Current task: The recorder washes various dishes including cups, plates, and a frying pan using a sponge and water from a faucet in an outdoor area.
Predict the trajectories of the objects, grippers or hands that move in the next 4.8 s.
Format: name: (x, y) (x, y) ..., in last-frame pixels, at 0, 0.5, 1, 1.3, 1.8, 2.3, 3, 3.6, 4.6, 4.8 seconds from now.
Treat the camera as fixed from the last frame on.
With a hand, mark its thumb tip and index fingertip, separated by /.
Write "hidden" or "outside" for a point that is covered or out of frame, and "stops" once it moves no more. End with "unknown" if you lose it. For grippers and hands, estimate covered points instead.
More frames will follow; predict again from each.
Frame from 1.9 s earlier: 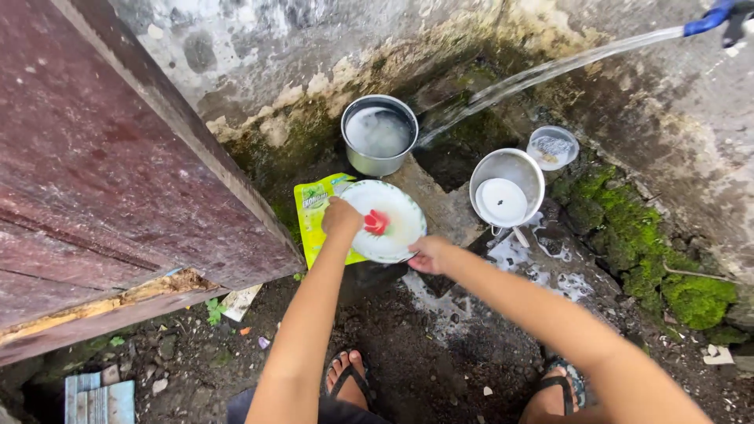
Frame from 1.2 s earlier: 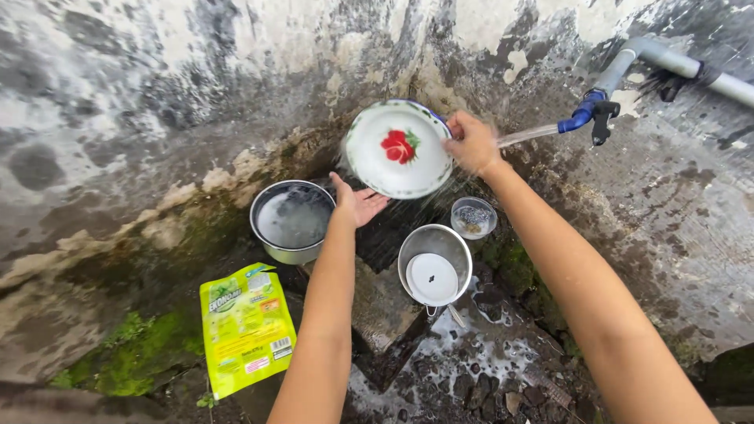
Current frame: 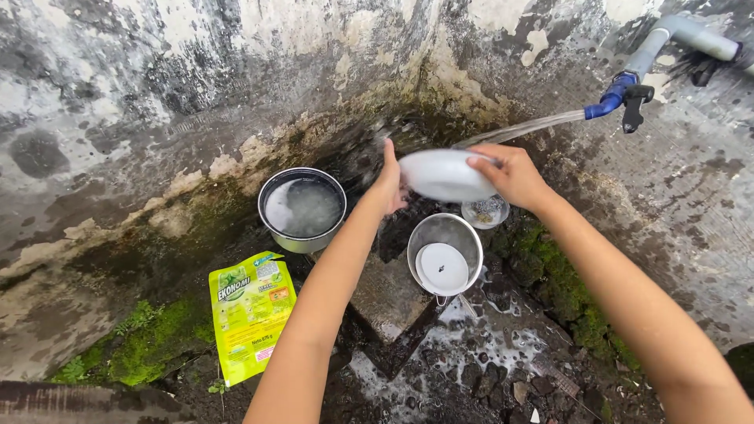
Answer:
white plate with red flower: (448, 174) (425, 172) (408, 162) (404, 157) (433, 152) (407, 187) (723, 150) hidden hidden hidden
left hand: (391, 143)/(409, 168) (399, 168)/(397, 163) (378, 163)/(376, 155) (370, 160)/(370, 156) (384, 194)/(388, 196) (379, 182)/(360, 180) (664, 97)/(643, 69) unknown
right hand: (470, 162)/(460, 154) (442, 155)/(426, 161) (422, 196)/(428, 189) (417, 189)/(438, 161) (455, 134)/(453, 118) (449, 194)/(449, 202) (741, 223)/(704, 220) unknown

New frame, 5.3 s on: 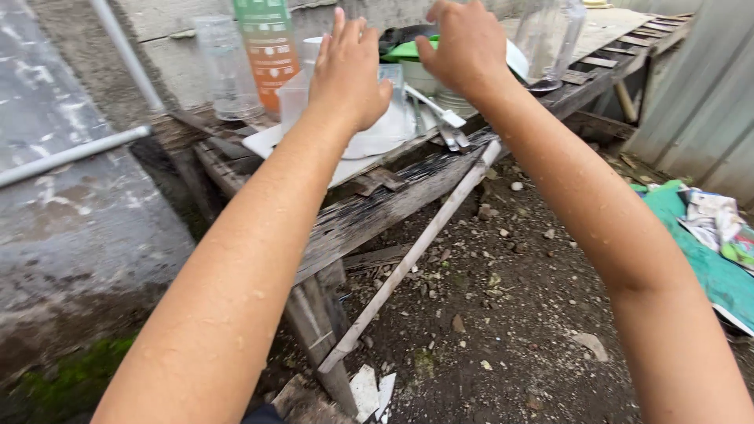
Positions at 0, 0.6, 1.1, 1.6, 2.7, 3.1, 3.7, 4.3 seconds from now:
left hand: (385, 84)/(370, 28) outside outside outside outside outside outside outside
right hand: (421, 40)/(436, 20) outside outside outside outside outside outside outside

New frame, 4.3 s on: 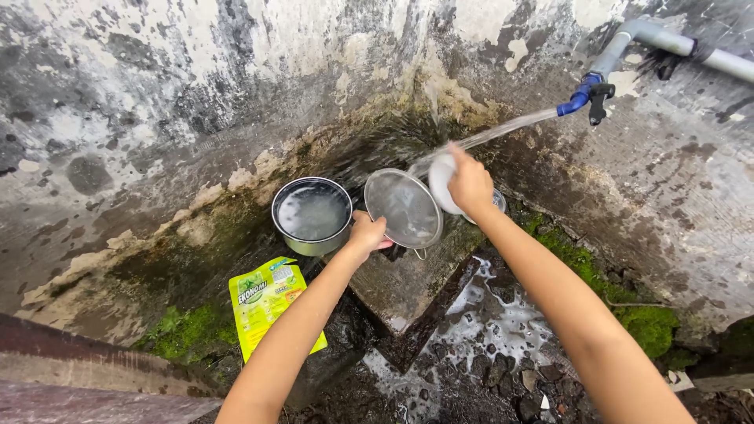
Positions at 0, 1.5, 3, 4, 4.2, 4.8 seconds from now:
metal mesh strainer: (403, 208) (394, 178) (407, 161) (448, 156) (435, 180) (393, 202)
round white plastic lid: (444, 183) (435, 243) (450, 212) (476, 233) (486, 238) (419, 140)
metal spoon: hidden (435, 194) hidden hidden hidden (457, 130)
left hand: (383, 218)/(368, 214) (367, 170)/(364, 170) (368, 143)/(374, 159) (405, 151)/(407, 166) (397, 148)/(398, 165) (378, 167)/(385, 170)
right hand: (459, 173)/(450, 148) (440, 206)/(439, 199) (449, 184)/(436, 198) (462, 195)/(452, 199) (473, 207)/(466, 222) (449, 133)/(439, 139)

